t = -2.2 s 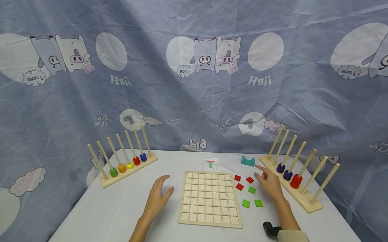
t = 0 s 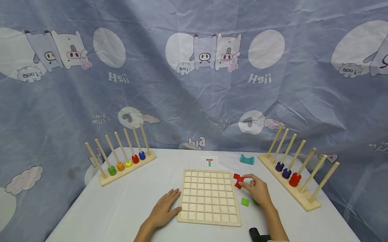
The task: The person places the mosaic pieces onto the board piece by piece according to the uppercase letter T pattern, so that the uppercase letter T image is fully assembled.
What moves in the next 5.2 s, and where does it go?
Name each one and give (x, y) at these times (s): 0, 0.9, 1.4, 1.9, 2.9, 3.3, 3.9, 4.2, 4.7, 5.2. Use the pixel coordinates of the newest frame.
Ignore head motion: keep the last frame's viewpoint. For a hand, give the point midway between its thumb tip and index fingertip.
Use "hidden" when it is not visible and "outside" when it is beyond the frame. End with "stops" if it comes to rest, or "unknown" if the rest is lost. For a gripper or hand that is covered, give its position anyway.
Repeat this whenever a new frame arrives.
red square tile: (241, 179) (215, 178) stops
right hand: (245, 180) (219, 179) (219, 179) (219, 179) (236, 177) (240, 175) stops

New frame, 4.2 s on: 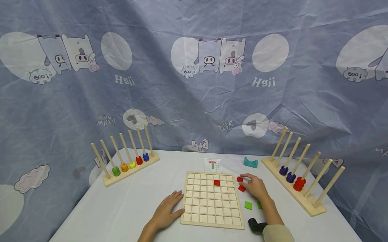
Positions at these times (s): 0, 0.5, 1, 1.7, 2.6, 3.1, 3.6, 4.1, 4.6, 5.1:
red square tile: (240, 179) (240, 179) (240, 179) (240, 179) (242, 180) (233, 188) (216, 190) (211, 183) stops
right hand: (244, 180) (244, 180) (244, 180) (244, 181) (245, 182) (236, 189) (219, 191) (215, 184) stops

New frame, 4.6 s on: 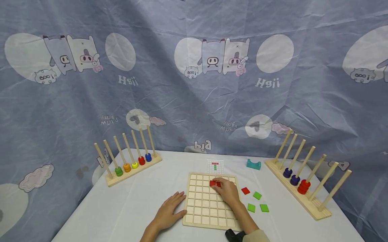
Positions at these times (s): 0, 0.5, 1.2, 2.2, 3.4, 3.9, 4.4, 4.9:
right hand: (217, 184) (217, 184) (219, 186) (248, 186) (249, 190) (249, 191) stops

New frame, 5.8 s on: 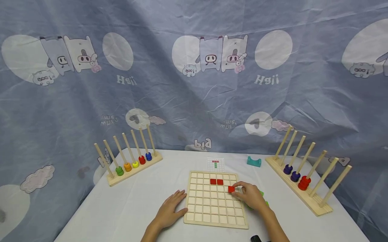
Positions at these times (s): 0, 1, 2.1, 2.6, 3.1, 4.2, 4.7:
red square tile: (232, 190) (207, 180) stops
right hand: (237, 190) (213, 181) (213, 181) (218, 182) (241, 185) (265, 191) (264, 194)

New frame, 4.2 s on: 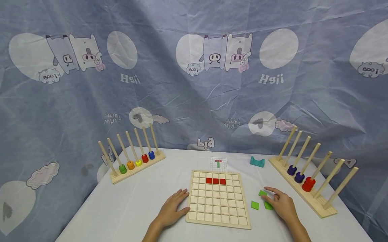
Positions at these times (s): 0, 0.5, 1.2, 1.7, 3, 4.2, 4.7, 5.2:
green square tile: (263, 194) (263, 193) (263, 194) (263, 193) (246, 196) (219, 187) (216, 187) (216, 187)
right hand: (268, 192) (267, 194) (267, 195) (268, 195) (250, 197) (224, 187) (220, 187) (220, 187)

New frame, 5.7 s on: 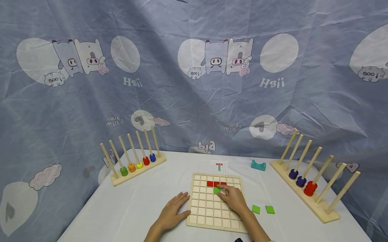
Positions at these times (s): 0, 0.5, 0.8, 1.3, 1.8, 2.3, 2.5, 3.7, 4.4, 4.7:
right hand: (221, 190) (221, 192) (227, 194) (254, 199) (273, 204) (272, 207) (272, 208) stops

